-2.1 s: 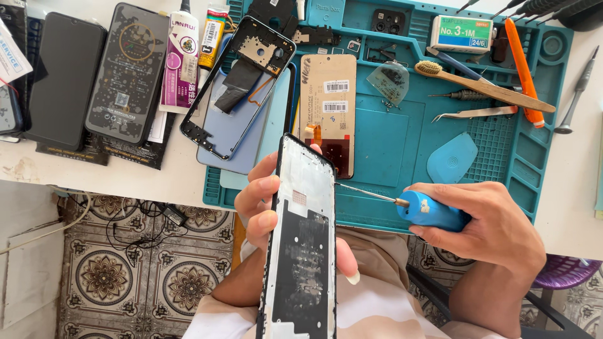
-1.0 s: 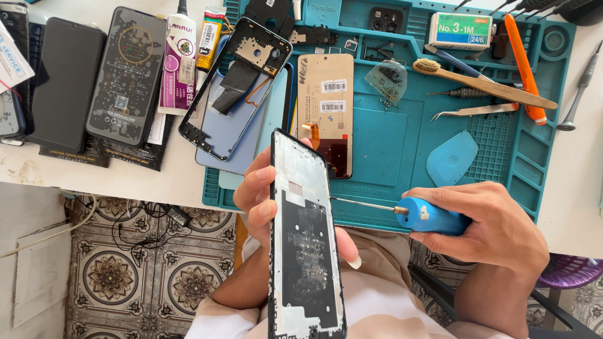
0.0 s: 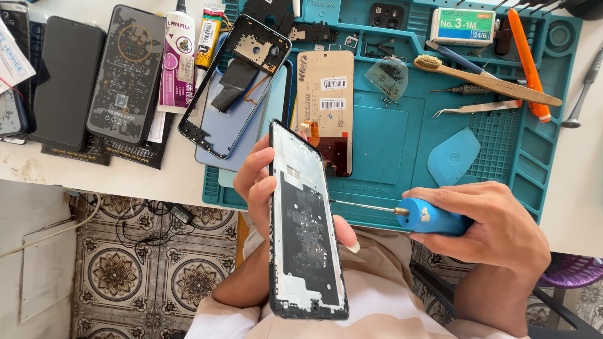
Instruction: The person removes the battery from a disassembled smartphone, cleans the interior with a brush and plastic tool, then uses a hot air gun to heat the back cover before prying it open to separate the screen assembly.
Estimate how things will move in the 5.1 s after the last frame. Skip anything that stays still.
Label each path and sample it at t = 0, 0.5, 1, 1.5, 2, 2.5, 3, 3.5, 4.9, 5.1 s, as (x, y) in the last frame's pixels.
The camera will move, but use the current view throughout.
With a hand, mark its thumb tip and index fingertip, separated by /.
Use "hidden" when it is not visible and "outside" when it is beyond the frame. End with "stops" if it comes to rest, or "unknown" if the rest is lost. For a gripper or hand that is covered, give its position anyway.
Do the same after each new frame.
black and silver smartphone chassis: (304, 219) (303, 217) (302, 215) (303, 213) (308, 212) (308, 214) (307, 215) (315, 206) (314, 201) (311, 202)
blue rotary glue-removal tool with metal shaft: (422, 216) (422, 216) (423, 218) (424, 219) (426, 219) (426, 219) (427, 221) (433, 223) (436, 215) (433, 212)
left hand: (359, 240)/(268, 176) (358, 237)/(269, 172) (358, 236)/(269, 164) (363, 231)/(269, 169) (369, 225)/(275, 174) (368, 224)/(271, 175) (366, 218)/(274, 170) (361, 187)/(279, 164) (349, 173)/(268, 166) (348, 171)/(267, 168)

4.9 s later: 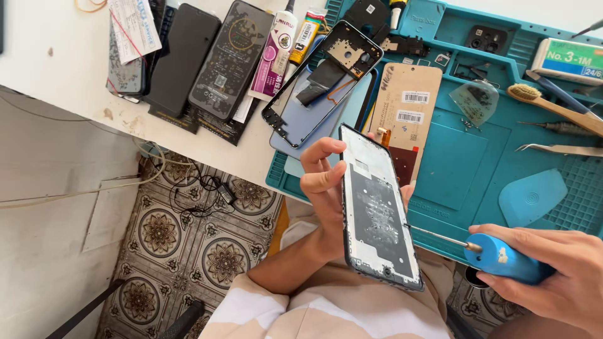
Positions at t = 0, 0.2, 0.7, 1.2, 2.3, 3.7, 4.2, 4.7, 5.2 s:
black and silver smartphone chassis: (375, 207) (372, 207) (366, 207) (362, 207) (362, 207) (389, 219) (413, 242) (409, 236) (388, 215)
blue rotary glue-removal tool with metal shaft: (496, 256) (493, 252) (490, 257) (488, 262) (492, 272) (491, 282) (493, 294) (491, 297) (487, 291)
left hand: (413, 189)/(342, 163) (413, 186)/(340, 165) (415, 181)/(337, 164) (407, 184)/(338, 167) (382, 180)/(329, 162) (429, 222)/(394, 167) (430, 255)/(432, 192) (430, 247)/(427, 190) (427, 221)/(395, 170)
right hand: (486, 275)/(477, 228) (484, 274)/(477, 227) (485, 280)/(477, 235) (483, 285)/(473, 236) (486, 293)/(474, 242) (490, 297)/(475, 248) (489, 307)/(472, 254) (488, 312)/(471, 257) (486, 307)/(471, 251)

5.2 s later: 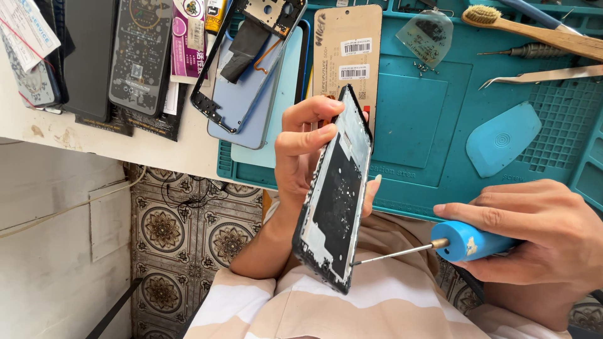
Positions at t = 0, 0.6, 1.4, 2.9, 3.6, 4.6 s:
black and silver smartphone chassis: (337, 188) (326, 181) (316, 179) (224, 131) (347, 162) (344, 161)
blue rotary glue-removal tool with metal shaft: (462, 241) (459, 241) (461, 239) (503, 191) (468, 165) (473, 158)
left hand: (385, 184)/(331, 139) (369, 164)/(310, 127) (349, 151)/(275, 134) (214, 206)/(277, 88) (300, 146)/(381, 144) (294, 156)/(380, 136)
right hand: (463, 257)/(441, 204) (461, 257)/(438, 205) (459, 255)/(443, 202) (474, 205)/(499, 159) (450, 185)/(469, 153) (451, 178)/(477, 148)

